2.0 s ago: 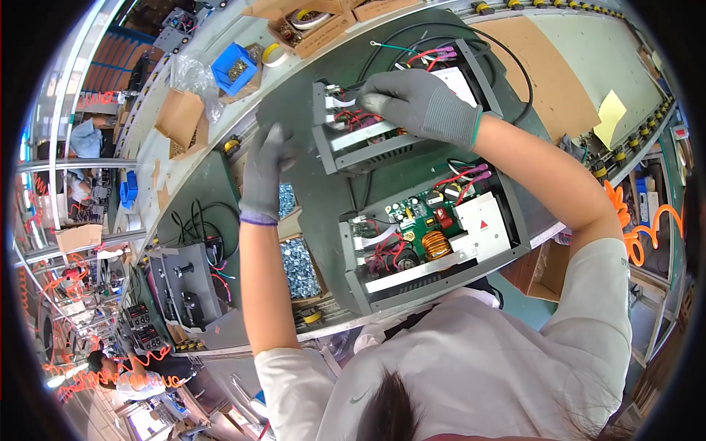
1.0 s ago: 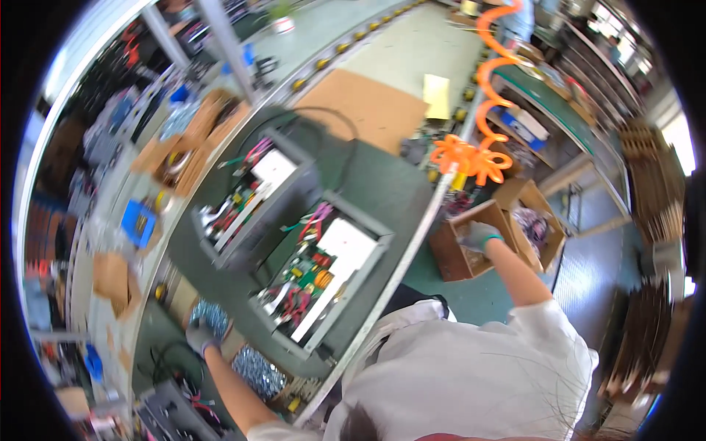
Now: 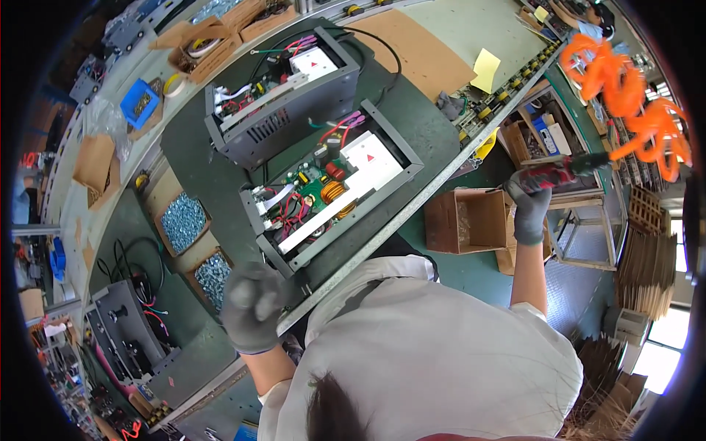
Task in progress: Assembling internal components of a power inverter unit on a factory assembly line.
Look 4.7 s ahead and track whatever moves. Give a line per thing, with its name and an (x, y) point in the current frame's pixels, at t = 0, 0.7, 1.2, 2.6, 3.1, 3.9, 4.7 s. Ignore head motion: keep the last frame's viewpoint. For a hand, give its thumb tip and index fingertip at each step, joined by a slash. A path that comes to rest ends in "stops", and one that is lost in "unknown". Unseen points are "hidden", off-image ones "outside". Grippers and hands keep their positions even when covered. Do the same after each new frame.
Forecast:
red pneumatic screwdriver: (546, 176) (520, 205) (498, 195) (481, 136) (430, 125) (390, 125) (388, 86)
left hand: (235, 290)/(258, 275) (352, 248)/(368, 245) (341, 245)/(364, 251) (340, 191)/(317, 212) (345, 192)/(320, 217) (348, 188)/(328, 210) (319, 158)/(331, 143)
right hand: (507, 188)/(523, 159) (590, 216)/(596, 171) (569, 197)/(566, 136) (531, 130)/(499, 61) (424, 131)/(413, 44) (355, 139)/(337, 82) (334, 126)/(314, 67)

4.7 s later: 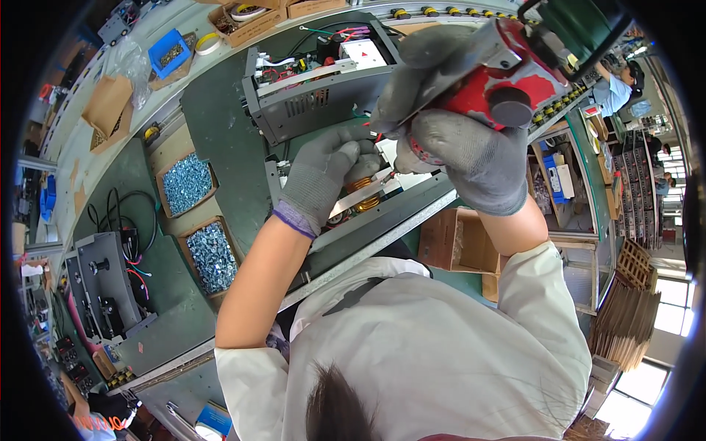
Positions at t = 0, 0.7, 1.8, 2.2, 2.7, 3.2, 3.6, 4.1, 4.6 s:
red pneumatic screwdriver: (480, 94) (521, 83) (535, 113) (513, 123) (498, 112) (482, 105) (483, 107) (521, 105) (516, 104)
left hand: (354, 146)/(367, 135) (339, 129)/(353, 143) (337, 139)/(353, 136) (352, 148)/(360, 138) (349, 134)/(356, 139) (345, 133)/(363, 138) (351, 142)/(359, 138) (336, 127)/(361, 147) (335, 128)/(356, 149)
right hand: (416, 114)/(415, 53) (576, 97)/outside (588, 107)/(570, 34) (542, 124)/(524, 52) (479, 131)/(472, 75) (444, 121)/(448, 62) (463, 133)/(455, 51) (592, 115)/(576, 33) (586, 109)/(575, 41)

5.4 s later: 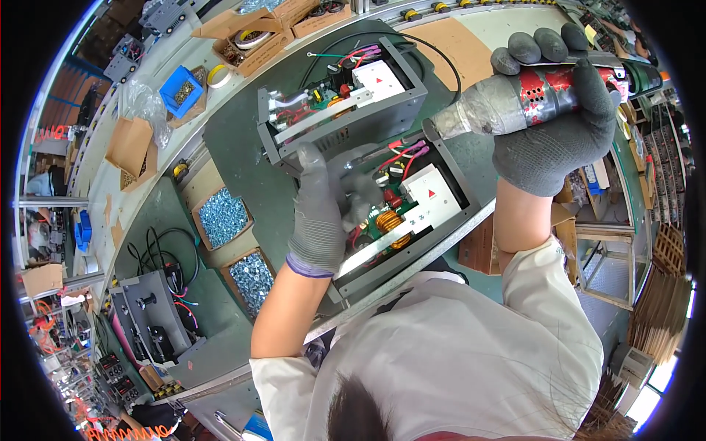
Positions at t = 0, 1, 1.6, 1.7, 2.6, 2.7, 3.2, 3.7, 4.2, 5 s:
red pneumatic screwdriver: (529, 97) (371, 24) (352, 18) (352, 19) outside outside outside (449, 25) (447, 21) (410, 16)
left hand: (308, 140)/(375, 153) (340, 96)/(319, 112) (344, 101)/(319, 117) (344, 101)/(319, 117) (340, 97)/(319, 115) (323, 87)/(311, 97) (314, 130)/(310, 110) (312, 123)/(329, 127) (311, 124)/(333, 130) (298, 117)/(324, 108)
right hand: (597, 86)/(576, 31) outside outside outside (304, 16)/(316, 9) (305, 11)/(315, 6) outside outside outside outside

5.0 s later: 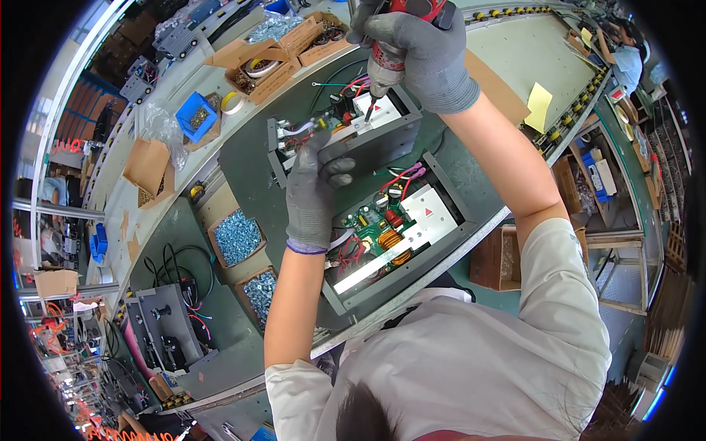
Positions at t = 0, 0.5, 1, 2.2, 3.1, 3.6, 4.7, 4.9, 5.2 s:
red pneumatic screwdriver: (389, 50) (355, 60) (353, 63) (346, 90) (432, 241) (432, 215) (432, 230) (424, 230) (426, 227)
open gray power inverter: (392, 234) (392, 234) (392, 234) (392, 234) (392, 234) (392, 234) (382, 251) (376, 248) (382, 248)
left hand: (302, 145)/(327, 135) (314, 147)/(334, 142) (314, 149)/(334, 143) (378, 179)/(288, 131) (394, 266)/(396, 241) (341, 315)/(278, 285) (343, 290)/(323, 268) stops
right hand: (371, 21)/(365, 1) (315, 25)/(315, 16) (316, 39)/(318, 24) (301, 121)/(288, 79) (437, 282)/(411, 237) (464, 242)/(433, 198) (464, 240)/(431, 192) (458, 238)/(422, 191) (453, 243)/(426, 195)

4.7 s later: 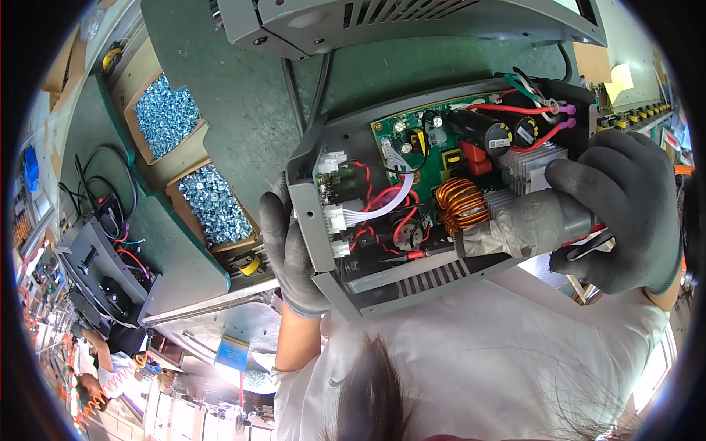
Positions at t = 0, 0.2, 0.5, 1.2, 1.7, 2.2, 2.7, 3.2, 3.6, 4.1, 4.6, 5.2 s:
red pneumatic screwdriver: (535, 223) (527, 218) (535, 220) (524, 216) (540, 205) hidden hidden hidden hidden hidden hidden (638, 205)
open gray power inverter: (430, 198) (428, 198) (437, 201) (438, 202) (436, 189) (458, 182) stops
open gray power inverter: (408, 20) (408, 20) (408, 20) (408, 20) (408, 20) (408, 20) outside outside outside outside outside outside
left hand: (340, 235)/(312, 202) (341, 247)/(300, 211) (345, 245)/(308, 205) (361, 263)/(299, 218) (378, 264)/(294, 207) (288, 60)/outside (337, 48)/outside (361, 50)/outside (371, 48)/outside (360, 45)/outside (334, 39)/outside (317, 38)/outside
right hand: (565, 268)/(571, 172) (563, 264)/(565, 165) (560, 278)/(561, 171) (541, 250)/(536, 170) (564, 218)/(562, 159) unknown

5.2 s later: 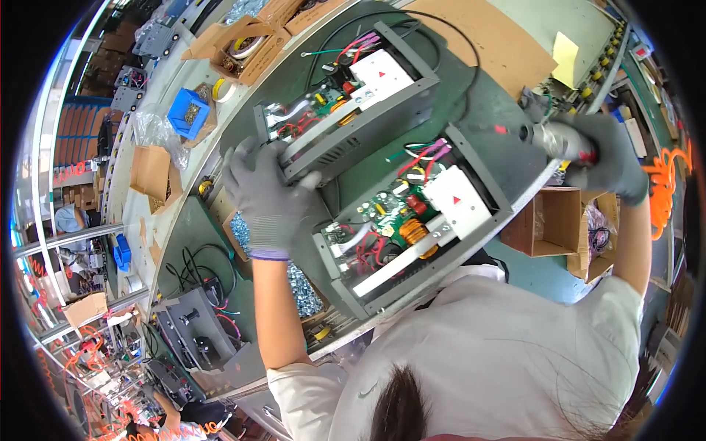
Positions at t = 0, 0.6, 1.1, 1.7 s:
red pneumatic screwdriver: (560, 141) (571, 210) (557, 178) (555, 179)
open gray power inverter: (410, 220) (410, 220) (410, 220) (509, 140)
open gray power inverter: (344, 108) (344, 108) (344, 108) (443, 38)
dark green assembly pallet: (370, 174) (370, 174) (378, 162) (432, 82)
left hand: (315, 177)/(278, 149) (332, 289)/(310, 276) (335, 288)/(314, 280) (411, 211)/(393, 192)
right hand: (577, 179)/(556, 123) (586, 223)/(591, 212) (560, 185)/(564, 183) (500, 214)/(509, 211)

